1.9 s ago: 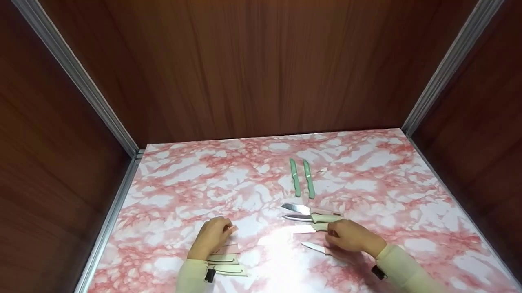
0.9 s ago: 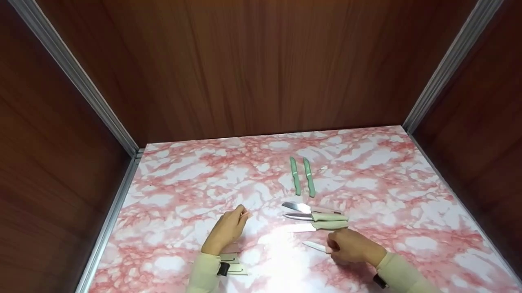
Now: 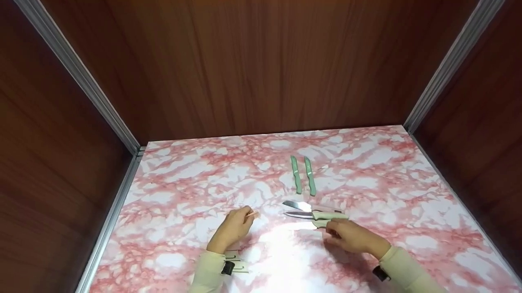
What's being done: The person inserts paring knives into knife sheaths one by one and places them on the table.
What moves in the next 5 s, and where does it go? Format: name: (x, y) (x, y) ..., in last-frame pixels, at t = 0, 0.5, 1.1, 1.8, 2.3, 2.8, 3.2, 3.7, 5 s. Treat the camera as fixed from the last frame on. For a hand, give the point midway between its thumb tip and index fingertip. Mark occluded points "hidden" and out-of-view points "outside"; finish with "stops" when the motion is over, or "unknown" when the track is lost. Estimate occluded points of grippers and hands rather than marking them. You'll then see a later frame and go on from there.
small pink paring knife: (325, 237) (318, 222) (313, 213) (308, 212) (306, 213) (305, 214) (304, 214) (302, 216) (298, 216)
narrow pink knife sheath: (250, 216) (256, 213) (265, 213) (271, 214) (272, 216) (273, 216) (273, 215) (275, 217) (278, 216)
left hand: (257, 215) (264, 213) (274, 214) (277, 215) (279, 215) (279, 215) (279, 215) stops
right hand: (331, 236) (323, 222) (316, 210) (312, 209) (311, 212) (309, 213) (307, 214) (310, 216) (305, 217)

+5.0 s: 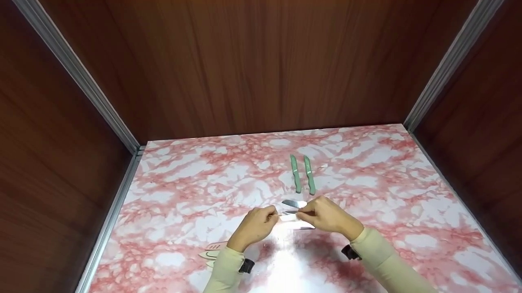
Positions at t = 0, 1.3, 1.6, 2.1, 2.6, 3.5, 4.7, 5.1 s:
small pink paring knife: (297, 216) (295, 215) (295, 214) (294, 214) (294, 215) (293, 215) (315, 198) (329, 186)
narrow pink knife sheath: (277, 216) (279, 215) (280, 214) (281, 214) (284, 214) (285, 214) (300, 197) (316, 181)
left hand: (282, 216) (283, 215) (284, 214) (286, 214) (289, 214) (290, 214) (256, 223) (250, 224)
right hand: (304, 216) (302, 216) (302, 214) (302, 214) (302, 215) (301, 215) (318, 195) (334, 186)

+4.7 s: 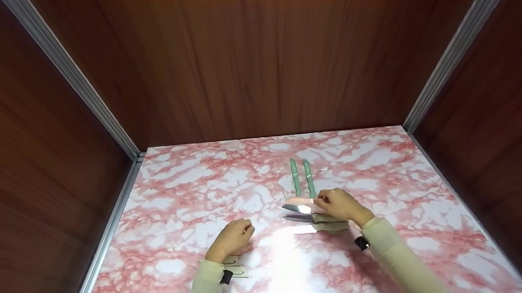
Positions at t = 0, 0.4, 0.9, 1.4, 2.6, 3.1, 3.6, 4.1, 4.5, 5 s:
small pink paring knife: (315, 202) (329, 190) (336, 181) (333, 177) (327, 179) stops
narrow pink knife sheath: (299, 201) (315, 185) (326, 173) (326, 168) stops
left hand: (256, 228) (250, 230) (241, 232) (237, 231) (233, 237) (229, 243) (230, 245) (230, 247) (231, 243) (233, 235)
right hand: (318, 199) (334, 190) (343, 180) (339, 179) (332, 179) (332, 191) (333, 201) (330, 204) (325, 205) (323, 206)

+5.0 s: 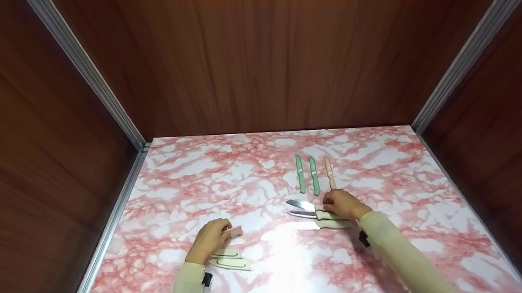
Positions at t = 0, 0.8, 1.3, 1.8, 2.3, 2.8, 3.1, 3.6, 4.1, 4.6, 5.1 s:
pink wide-bladed knife: (316, 206) (316, 205) (316, 198) (316, 199) (313, 205) (311, 207) (311, 208) (311, 212) (311, 214) stops
pink slotted knife sheath: (230, 234) (231, 229) (239, 222) (252, 210) (260, 210) (261, 211) (261, 211) (263, 214) (265, 216) (268, 217) (271, 218)
left hand: (236, 228) (235, 226) (244, 218) (258, 208) (265, 211) (267, 212) (267, 211) (267, 212) (270, 214) (274, 215) (277, 217)
right hand: (327, 203) (326, 202) (325, 195) (323, 197) (320, 204) (317, 205) (318, 206) (319, 209) (318, 212) stops

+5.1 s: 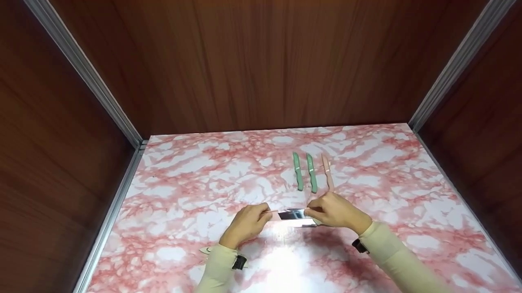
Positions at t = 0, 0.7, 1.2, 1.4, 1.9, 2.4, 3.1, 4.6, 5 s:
pink wide-bladed knife: (306, 213) (306, 213) (301, 216) (300, 216) (299, 215) (297, 216) (296, 215) (295, 215) (307, 205)
pink slotted knife sheath: (268, 215) (270, 215) (277, 218) (278, 218) (279, 218) (280, 217) (282, 217) (282, 217) (287, 206)
left hand: (274, 214) (277, 215) (283, 217) (284, 217) (284, 216) (285, 216) (287, 216) (288, 217) (267, 211)
right hand: (313, 213) (314, 213) (305, 215) (307, 216) (304, 216) (304, 216) (302, 215) (300, 214) (312, 204)

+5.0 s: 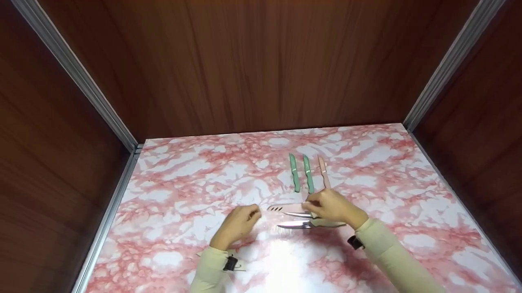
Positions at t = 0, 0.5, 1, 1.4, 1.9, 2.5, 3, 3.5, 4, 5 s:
pink wide-bladed knife: (304, 207) (324, 193) (343, 181) (350, 178) (346, 177) (343, 176) stops
pink slotted knife sheath: (284, 208) (305, 190) (327, 173) (341, 168) (338, 166) stops
pale green knife sheath: (214, 254) (214, 254) (214, 254) (214, 254) (221, 253) (220, 254) (221, 247) (227, 232) (232, 227) (240, 220)
left hand: (265, 213) (238, 223) (231, 237) (231, 247) (229, 252) (227, 250) (232, 247) (234, 232) (239, 226) (246, 221)
right hand: (309, 205) (330, 193) (347, 181) (355, 178) (353, 176) (348, 176) (348, 175) (330, 197) (325, 212) (322, 207)

